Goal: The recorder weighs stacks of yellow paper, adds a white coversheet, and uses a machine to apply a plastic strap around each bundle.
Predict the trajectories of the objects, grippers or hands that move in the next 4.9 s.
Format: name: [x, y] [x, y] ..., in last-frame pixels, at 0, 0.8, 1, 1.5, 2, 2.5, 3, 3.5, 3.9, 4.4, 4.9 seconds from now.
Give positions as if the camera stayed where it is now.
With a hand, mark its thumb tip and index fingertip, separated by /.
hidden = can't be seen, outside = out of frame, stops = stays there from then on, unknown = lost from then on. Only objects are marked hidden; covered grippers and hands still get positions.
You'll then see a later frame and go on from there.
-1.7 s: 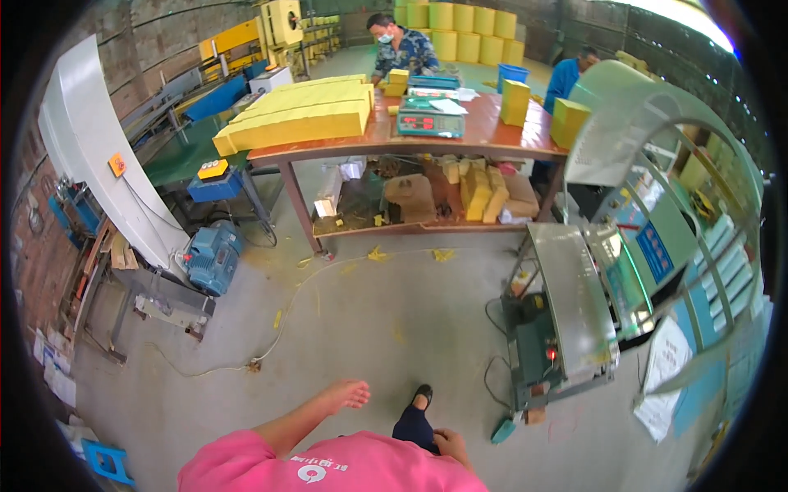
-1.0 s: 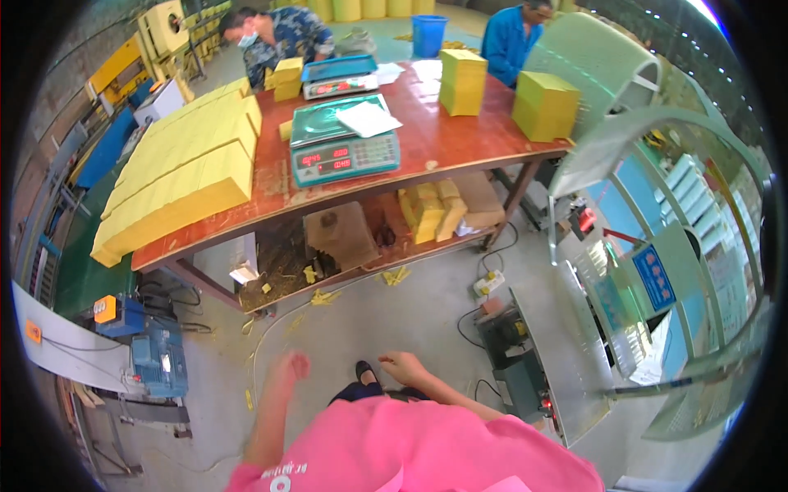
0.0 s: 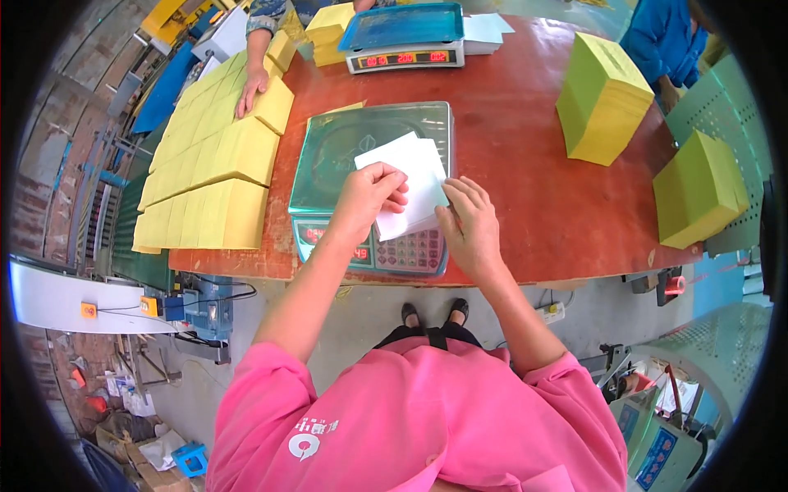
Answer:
white cover sheet: hidden [378, 154] [378, 155] [372, 153] [371, 156] [372, 158] [387, 176] [433, 200] [604, 35] [591, 57] [586, 60]
white cover sheet: hidden hidden hidden hidden hidden [413, 174] [413, 173] [561, 210] [611, 216] [606, 208] [605, 212]
pile of white sheets: [409, 184] [414, 174] [413, 174] [411, 171] [411, 172] [408, 201] [411, 204] [427, 188] stops
left hand: [402, 173]/[405, 181] [394, 158]/[400, 173] [393, 166]/[398, 173] [394, 168]/[396, 162] [395, 163]/[393, 167] [391, 175]/[392, 177] [385, 179]/[386, 173] [401, 176]/[412, 168] [579, 30]/[578, 27] [575, 46]/[566, 37] [570, 49]/[560, 35]
right hand: [441, 212]/[448, 188] [416, 213]/[411, 185] [418, 214]/[412, 186] [419, 215]/[413, 183] [420, 215]/[411, 183] [436, 199]/[434, 166] [415, 171]/[423, 167] [591, 221]/[589, 235] [625, 233]/[626, 232] [621, 223]/[621, 218] [621, 228]/[621, 221]

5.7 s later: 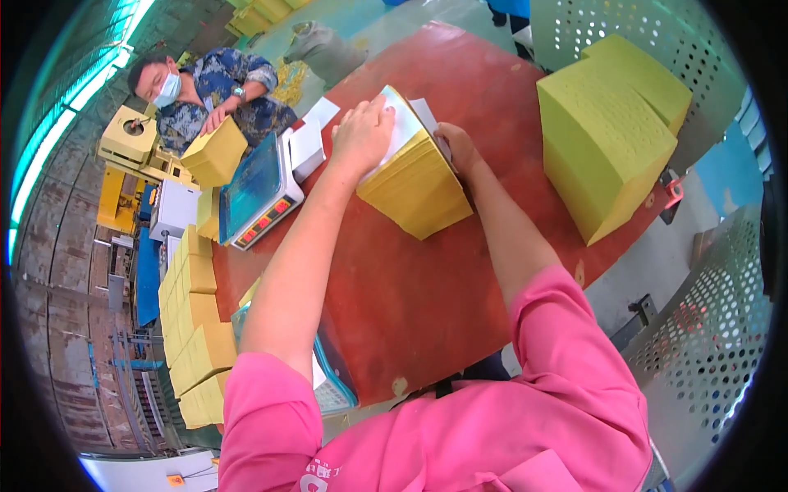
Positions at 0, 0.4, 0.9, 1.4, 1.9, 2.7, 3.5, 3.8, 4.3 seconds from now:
stack of yellow paper: [412, 182] [435, 352] [403, 379] outside outside outside outside outside outside
white cover sheet: [396, 125] [398, 359] [367, 377] [533, 485] hidden hidden hidden hidden hidden
white cover sheet: [427, 123] [478, 315] [438, 385] outside outside outside outside outside hidden
left hand: [389, 113]/[381, 99] [402, 346]/[415, 301] [372, 374]/[404, 341] [540, 487]/[569, 468] [579, 470]/[593, 453] [574, 480]/[586, 458] [575, 471]/[577, 463] [578, 466]/[575, 461] [599, 480]/[610, 464]
right hand: [437, 134]/[433, 141] [490, 310]/[476, 299] [456, 397]/[453, 382] outside outside outside outside outside outside

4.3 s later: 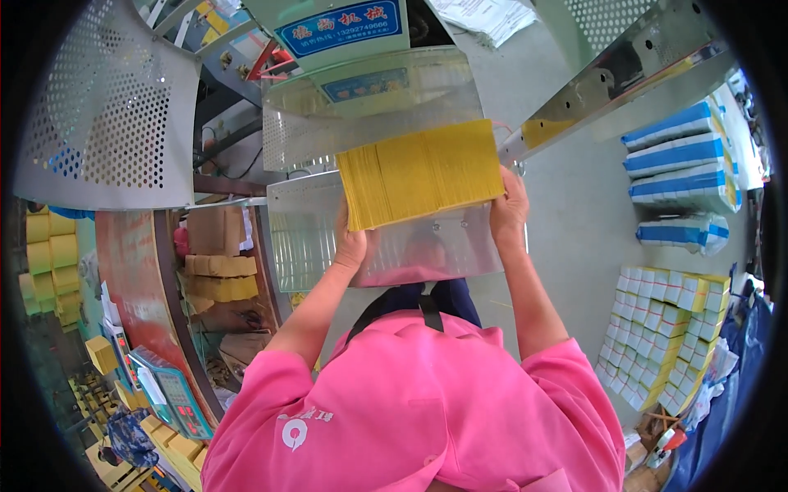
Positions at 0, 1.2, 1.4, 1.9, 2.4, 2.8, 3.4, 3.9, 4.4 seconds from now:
stack of yellow paper: [420, 175] [436, 182] [431, 183] [440, 163] [438, 167] [424, 193] [413, 210] [412, 209] [415, 179]
white cover sheet: hidden hidden hidden hidden hidden [516, 175] [491, 205] [480, 175] hidden
left hand: [359, 205]/[359, 185] [379, 184]/[374, 164] [380, 177]/[378, 156] [381, 175]/[380, 156] [375, 199]/[374, 178] [330, 174]/[357, 173] [325, 197]/[344, 212] [326, 204]/[344, 198] [338, 174]/[361, 160]
right hand: [498, 184]/[495, 165] [465, 145]/[455, 107] [460, 177]/[444, 143] [450, 208]/[436, 190] [496, 206]/[492, 198] [489, 206]/[498, 205] [491, 193]/[486, 190] [484, 196]/[478, 190] [485, 165]/[476, 145]

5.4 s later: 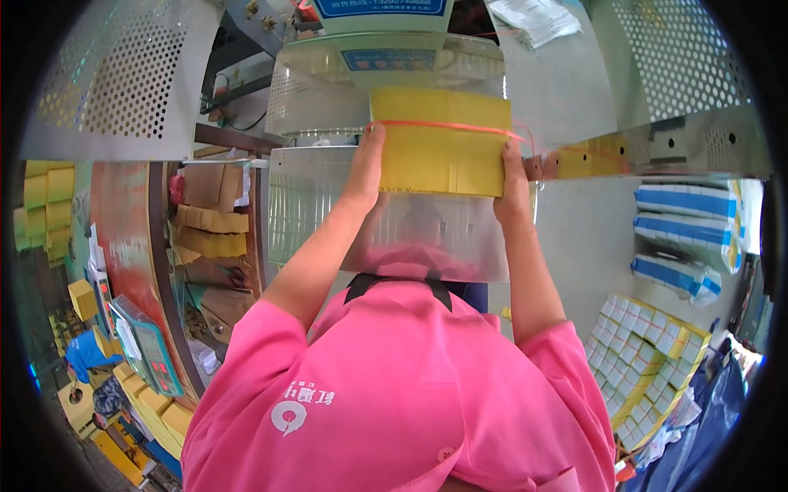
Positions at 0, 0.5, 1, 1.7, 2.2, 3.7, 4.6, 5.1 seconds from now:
stack of yellow paper: [440, 144] [446, 142] [431, 151] [408, 217] [408, 219] [465, 315] [598, 386] [627, 381]
left hand: [379, 125]/[394, 121] [391, 121]/[407, 122] [373, 137]/[387, 133] [340, 220]/[337, 210] [343, 220]/[337, 213] [441, 268]/[452, 269] [624, 364]/[614, 366] [640, 358]/[636, 364]
right hand: [510, 145]/[501, 128] [508, 143]/[497, 136] [488, 150]/[484, 135] [483, 211]/[480, 201] [479, 208]/[479, 203] [510, 338]/[506, 319] [596, 406]/[595, 395] [630, 397]/[627, 388]

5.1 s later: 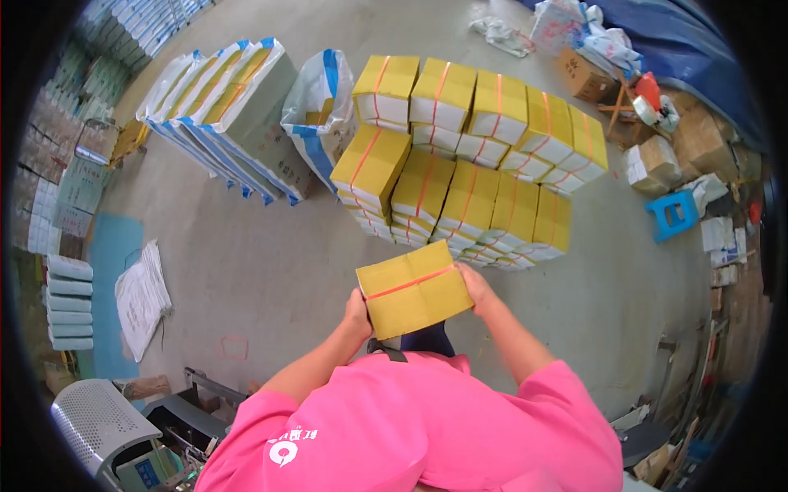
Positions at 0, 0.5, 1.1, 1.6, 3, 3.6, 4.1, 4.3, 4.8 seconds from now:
stack of yellow paper: [414, 289] [427, 183] [426, 182] hidden hidden hidden hidden hidden hidden
left hand: [365, 284]/[381, 281] [396, 208]/[405, 204] [350, 192]/[362, 201] [342, 385]/[351, 380] outside unknown
right hand: [456, 261]/[445, 263] [441, 145]/[434, 149] [456, 174]/[457, 175] [394, 271]/[397, 274] outside outside unknown

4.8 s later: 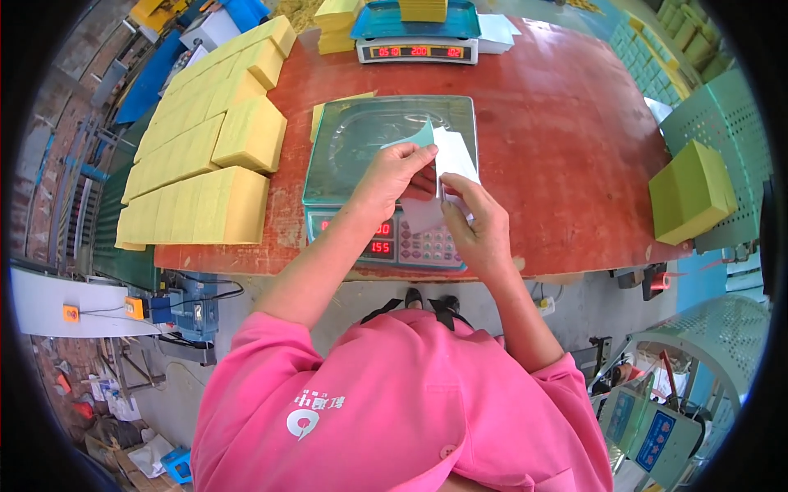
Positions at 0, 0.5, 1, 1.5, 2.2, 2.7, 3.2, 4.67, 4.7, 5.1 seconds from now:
stack of yellow paper: [688, 193] [688, 193] [688, 193] [688, 193] [688, 193] [688, 193] [688, 193] [684, 205] [683, 204] [649, 230]
white cover sheet: [414, 137] [413, 146] [417, 136] [407, 146] [420, 143] [688, 163] [701, 172] [689, 172] [688, 173] [662, 202]
white cover sheet: hidden hidden hidden [447, 173] [498, 137] [600, 234] [603, 213] [656, 226] [655, 225] [591, 292]
pile of white sheets: [453, 164] [448, 167] [449, 166] [442, 194] [457, 185] stops
left hand: [434, 146]/[437, 162] [424, 160]/[428, 149] [429, 147]/[428, 155] [423, 162]/[423, 166] [392, 169]/[355, 72] [682, 136]/[684, 134] [693, 156]/[689, 148] [698, 160]/[688, 144] [698, 161]/[689, 145] [676, 191]/[684, 193]
right hand: [450, 207]/[449, 180] [454, 208]/[450, 179] [452, 209]/[448, 181] [490, 181]/[496, 155] [541, 161]/[543, 170] [616, 228]/[616, 234] [613, 227]/[614, 234] [669, 243]/[671, 243] [670, 242]/[672, 242] [601, 287]/[602, 289]

